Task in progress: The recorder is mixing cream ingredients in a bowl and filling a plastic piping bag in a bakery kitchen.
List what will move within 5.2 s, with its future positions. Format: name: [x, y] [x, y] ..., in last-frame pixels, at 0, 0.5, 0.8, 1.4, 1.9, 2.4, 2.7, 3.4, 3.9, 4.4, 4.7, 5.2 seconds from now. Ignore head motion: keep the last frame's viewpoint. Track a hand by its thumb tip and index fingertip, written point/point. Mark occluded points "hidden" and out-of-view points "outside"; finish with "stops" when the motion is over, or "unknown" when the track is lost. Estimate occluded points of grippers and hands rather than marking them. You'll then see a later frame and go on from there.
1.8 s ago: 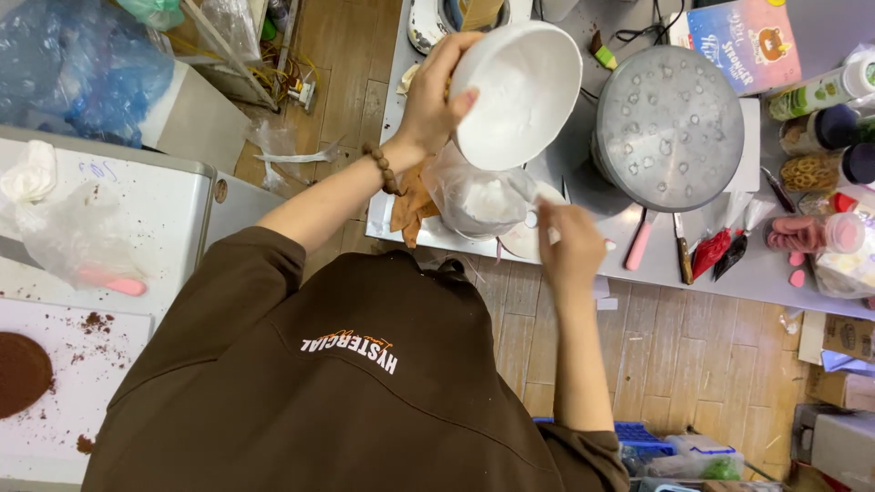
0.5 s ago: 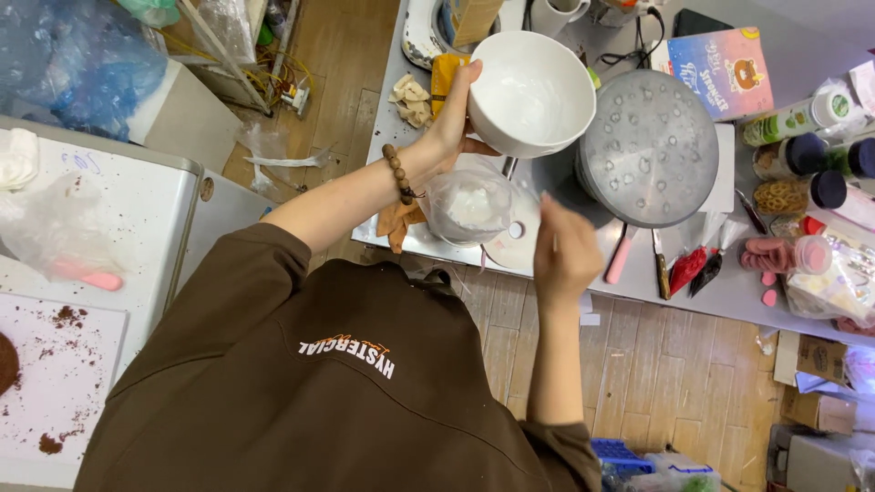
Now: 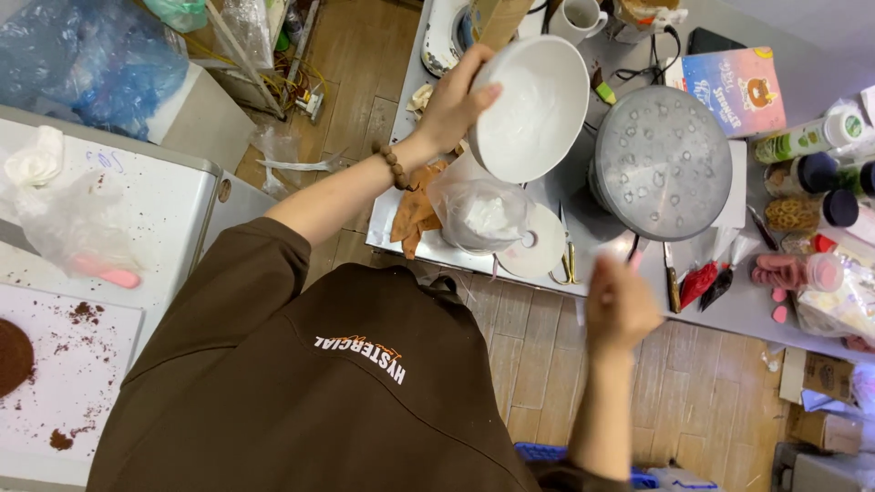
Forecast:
white mixing bowl: [529, 108] [548, 126] [567, 112] [552, 81] [559, 77] [550, 98] [582, 75] [523, 88] stops
clear plastic scraper: [602, 260] [533, 175] [523, 188] [524, 239] [628, 260] [567, 166] [571, 158] [582, 150] [582, 150] hidden hidden hidden
piping bag of white cream: [481, 209] [481, 209] [481, 209] [481, 209] [481, 209] [481, 209] [481, 209] [501, 201] [493, 144] [528, 99] [652, 75] [653, 96]
left hand: [494, 81]/[496, 64] [549, 144]/[537, 91] [546, 156]/[549, 86] [510, 62]/[511, 47] [545, 61]/[522, 61] [509, 102]/[497, 114] [523, 105]/[504, 97] [448, 168]/[446, 162] [450, 159]/[456, 118] [526, 105]/[533, 82] [644, 47]/[644, 16] [657, 13]/outside
right hand: [593, 255]/[594, 255] [572, 139]/[571, 133] [538, 164]/[530, 153] [521, 258]/[520, 241] [628, 278]/[632, 268] [572, 177]/[569, 173] [580, 169]/[578, 166] [560, 213]/[553, 218] [564, 175]/[563, 180] [640, 128]/[640, 131] [647, 154]/[720, 63] [737, 125]/[727, 80]

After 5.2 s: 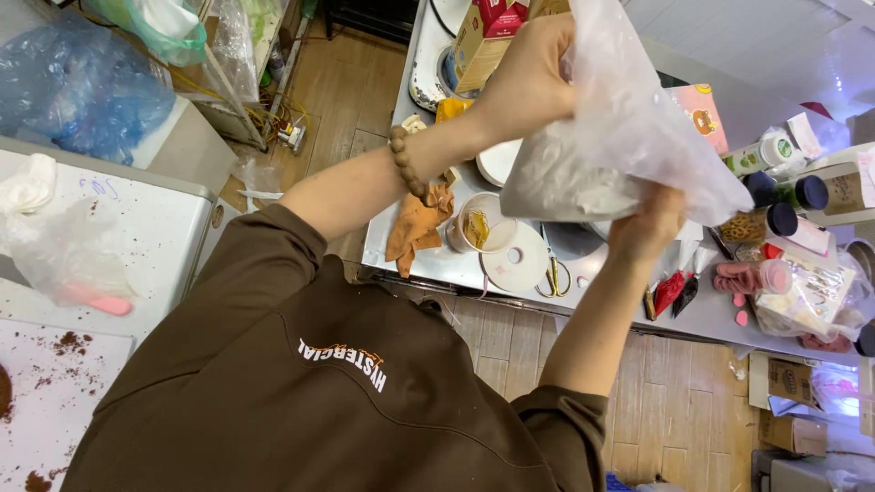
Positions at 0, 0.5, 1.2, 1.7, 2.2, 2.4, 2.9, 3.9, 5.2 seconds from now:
piping bag of white cream: [608, 150] [604, 171] [497, 164] [595, 155] [612, 196] [566, 206] [570, 187] [578, 168] [525, 216]
left hand: [607, 88]/[603, 64] [645, 83]/[638, 64] [600, 125]/[633, 51] [465, 134]/[457, 117] [620, 187]/[613, 146] [615, 184]/[622, 163] [576, 160]/[610, 152] [556, 232]/[540, 141] [598, 167]/[573, 134]
right hand: [679, 175]/[669, 138] [672, 188]/[656, 152] [600, 133]/[606, 134] [791, 139]/[784, 144] [672, 189]/[724, 154] [561, 187]/[598, 147] [565, 208]/[564, 142] [649, 128]/[586, 98] [567, 187]/[549, 186]

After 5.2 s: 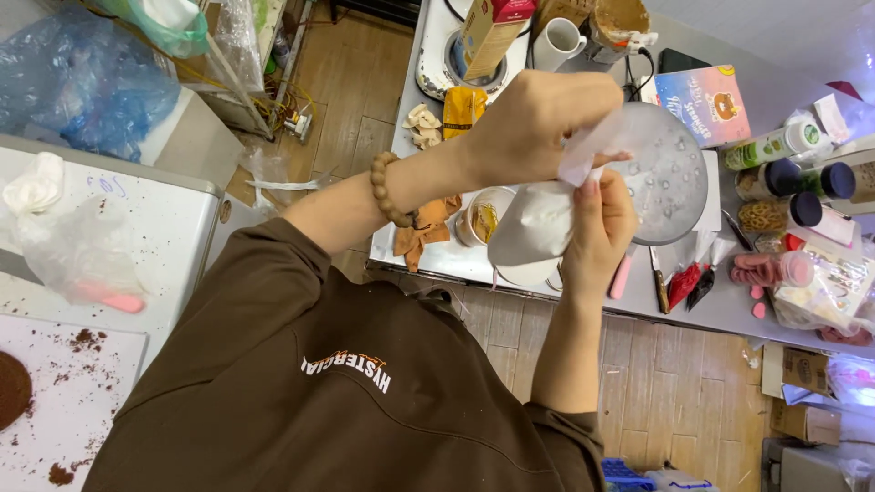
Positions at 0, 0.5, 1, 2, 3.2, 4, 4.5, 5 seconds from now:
piping bag of white cream: [543, 216] [556, 210] [564, 194] [491, 197] [417, 233] [468, 268] [467, 270] [478, 266]
yellow rubber band: hidden hidden hidden hidden [499, 229] [510, 255] [502, 269] [500, 269]
left hand: [621, 167]/[596, 132] [548, 271]/[574, 200] [562, 174]/[584, 150] [485, 166]/[498, 155] [411, 209]/[420, 202] [489, 254]/[490, 246] [488, 257]/[491, 255] [491, 257]/[494, 252]
right hand: [587, 185]/[567, 183] [592, 181]/[592, 162] [587, 177]/[599, 162] [480, 225]/[492, 210] [500, 208]/[504, 207] [509, 263]/[515, 262] [567, 254]/[557, 228] [527, 267]/[525, 251]

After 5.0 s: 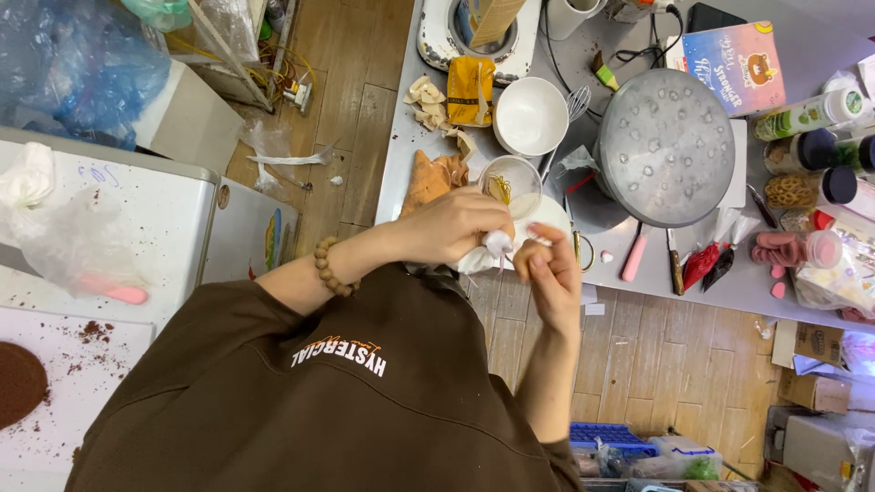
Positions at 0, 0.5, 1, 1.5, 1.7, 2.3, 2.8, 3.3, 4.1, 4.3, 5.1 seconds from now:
piping bag of white cream: [484, 254] [488, 281] [490, 288] [498, 289] [515, 290] [485, 290] [514, 254] [512, 286] [589, 365] [632, 385] outside
yellow rubber band: [507, 254] [552, 253] [548, 251] [537, 249] [533, 248] [553, 252] [565, 181] [556, 177] [614, 260] [673, 293] [406, 303]
left hand: [498, 244]/[502, 239] [503, 261]/[514, 259] [508, 275]/[520, 276] [516, 255]/[521, 248] [506, 274]/[489, 247] [529, 276]/[590, 259] [553, 203]/[584, 188] [553, 209]/[591, 176] [619, 258]/[637, 250] [650, 323]/[695, 292] [444, 358]/[389, 300]
right hand: [535, 252]/[533, 235] [524, 273]/[541, 226] [503, 285]/[523, 251] [524, 269]/[528, 249] [542, 270]/[557, 246] [543, 254]/[560, 236] [518, 223]/[548, 211] [551, 230]/[547, 214] [597, 287]/[592, 269] [626, 261]/[609, 248] [423, 340]/[404, 294]

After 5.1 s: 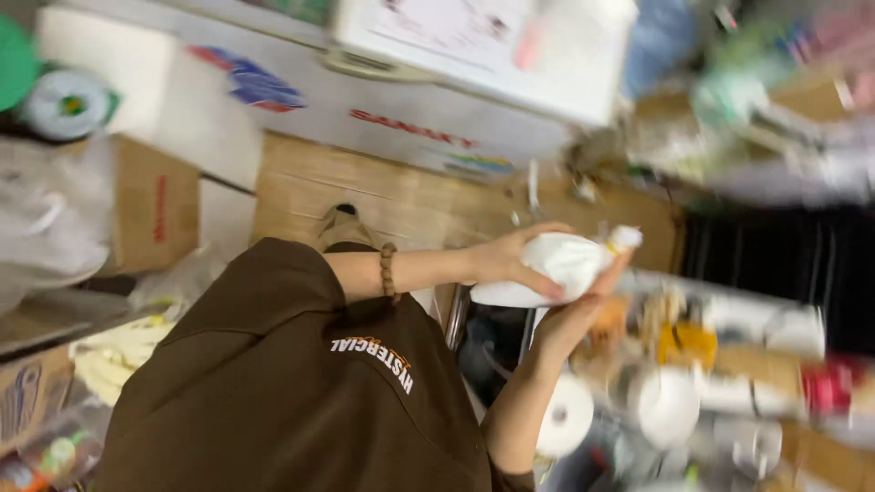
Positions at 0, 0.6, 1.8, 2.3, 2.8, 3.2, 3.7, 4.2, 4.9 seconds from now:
piping bag of white cream: [554, 268] [264, 63] hidden hidden hidden [183, 86] stops
red and tan cream carton: [790, 379] [790, 379] [790, 379] [722, 341] [468, 178] [169, 153] [25, 149] outside outside
left hand: [552, 300]/[577, 234] [254, 54]/[226, 34] [236, 80]/[243, 60] [267, 92]/[265, 78] [437, 200]/[452, 124] [58, 175]/[38, 114] outside [33, 76]/outside [50, 131]/outside
right hand: [588, 271]/[626, 243] [369, 230]/[379, 210] [750, 351]/[786, 373] [728, 320]/[764, 353] [432, 196]/[492, 171] [166, 186]/[168, 109] [68, 175]/[20, 114] outside outside

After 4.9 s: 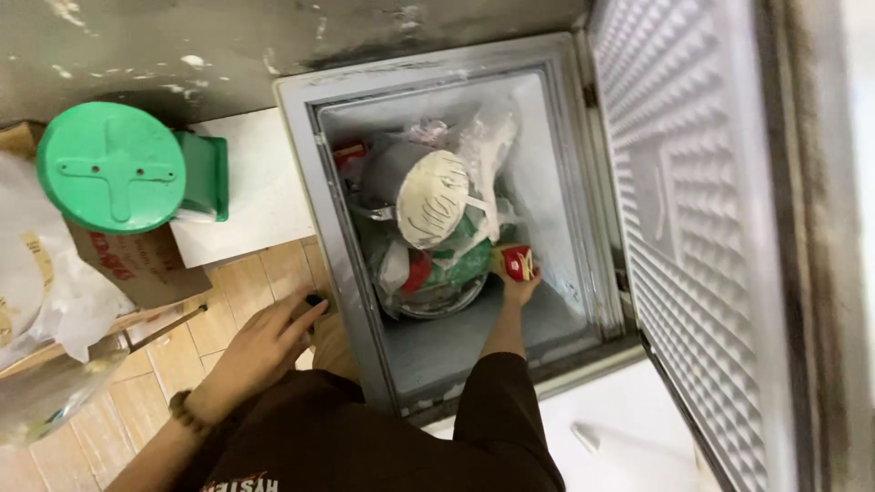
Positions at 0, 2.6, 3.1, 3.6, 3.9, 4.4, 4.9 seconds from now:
red and tan cream carton: [514, 262] [518, 305] [518, 305] [518, 305] hidden hidden hidden
used piping bag with small nozzle: [487, 164] [611, 437] [573, 277] [563, 429] outside outside outside
white chest freezer lid: [711, 232] hidden [750, 290] [694, 312] [481, 202] [466, 238] [466, 238]
right hand: [503, 265]/[538, 262] [544, 463]/[552, 452] [516, 254]/[512, 246] [501, 479]/[489, 442] outside outside outside

